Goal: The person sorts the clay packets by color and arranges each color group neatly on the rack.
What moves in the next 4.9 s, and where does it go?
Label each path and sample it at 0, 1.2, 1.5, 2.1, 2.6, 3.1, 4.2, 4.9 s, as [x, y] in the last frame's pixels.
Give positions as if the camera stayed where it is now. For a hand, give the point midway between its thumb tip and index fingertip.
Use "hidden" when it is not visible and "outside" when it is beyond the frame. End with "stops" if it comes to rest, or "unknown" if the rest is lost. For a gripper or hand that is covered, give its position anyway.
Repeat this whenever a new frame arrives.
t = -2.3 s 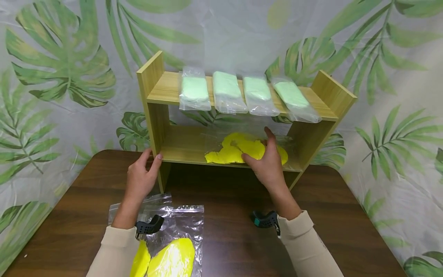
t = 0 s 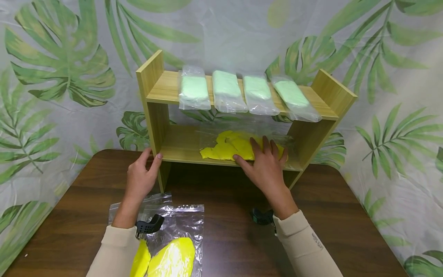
right hand: [246, 148] [260, 170] [252, 180] [238, 198] [226, 209] [212, 227] [201, 251] [207, 252]

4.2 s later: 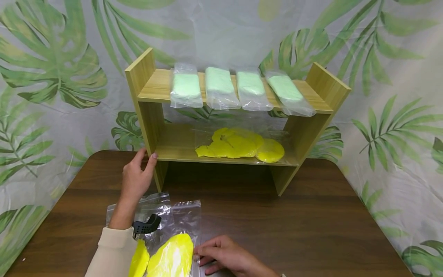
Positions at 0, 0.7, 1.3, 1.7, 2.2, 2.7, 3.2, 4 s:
bagged oval yellow clay: [172, 249] [176, 247] [186, 246] [190, 246] [193, 246] [197, 244] [206, 234] [211, 220]
right hand: [199, 249] [205, 250] [209, 240] [203, 243] [204, 245] [209, 238] [219, 221] [228, 207]

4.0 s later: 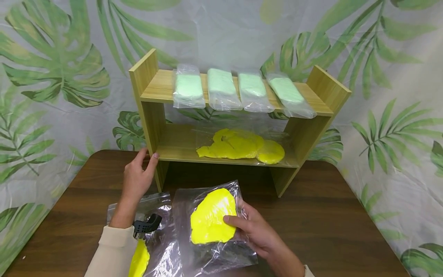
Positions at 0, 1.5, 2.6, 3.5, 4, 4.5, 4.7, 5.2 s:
bagged oval yellow clay: [211, 221] [206, 176] [204, 167] [201, 159] [201, 158] [200, 155] [199, 153] [197, 150]
right hand: [228, 207] [228, 160] [224, 171] [216, 174] [217, 174] [217, 169] [217, 167] [214, 163]

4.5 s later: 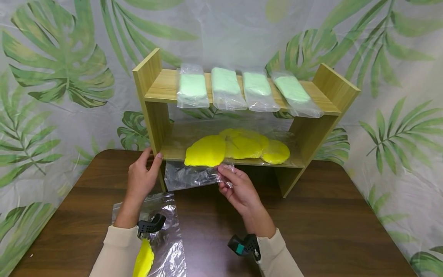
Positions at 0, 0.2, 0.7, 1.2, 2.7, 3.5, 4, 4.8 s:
right hand: [221, 169] [221, 167] [218, 163] [213, 170] [295, 156] [313, 155] [308, 154] [307, 157]

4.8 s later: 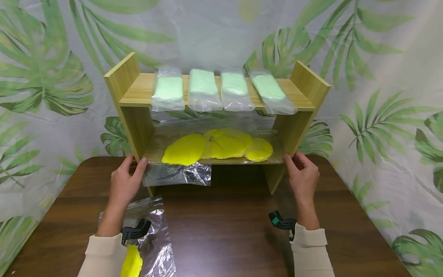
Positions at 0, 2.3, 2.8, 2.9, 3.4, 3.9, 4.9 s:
bagged pear-shaped yellow clay: [134, 258] [127, 259] [127, 257] [127, 257] [130, 257] [134, 256] [138, 246]
left hand: [148, 157] [113, 266] [115, 259] [114, 258] [121, 251] [125, 238] [127, 227]

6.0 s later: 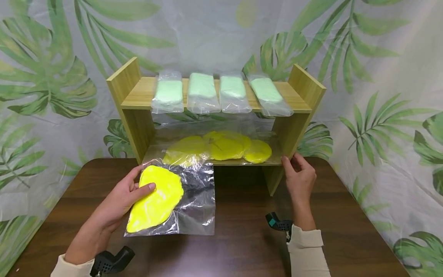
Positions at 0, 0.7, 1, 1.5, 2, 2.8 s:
bagged pear-shaped yellow clay: [163, 197] [165, 172] [167, 171] [167, 162] [166, 157] [164, 147]
left hand: [157, 176] [154, 166] [157, 167] [154, 165] [156, 164] [147, 159]

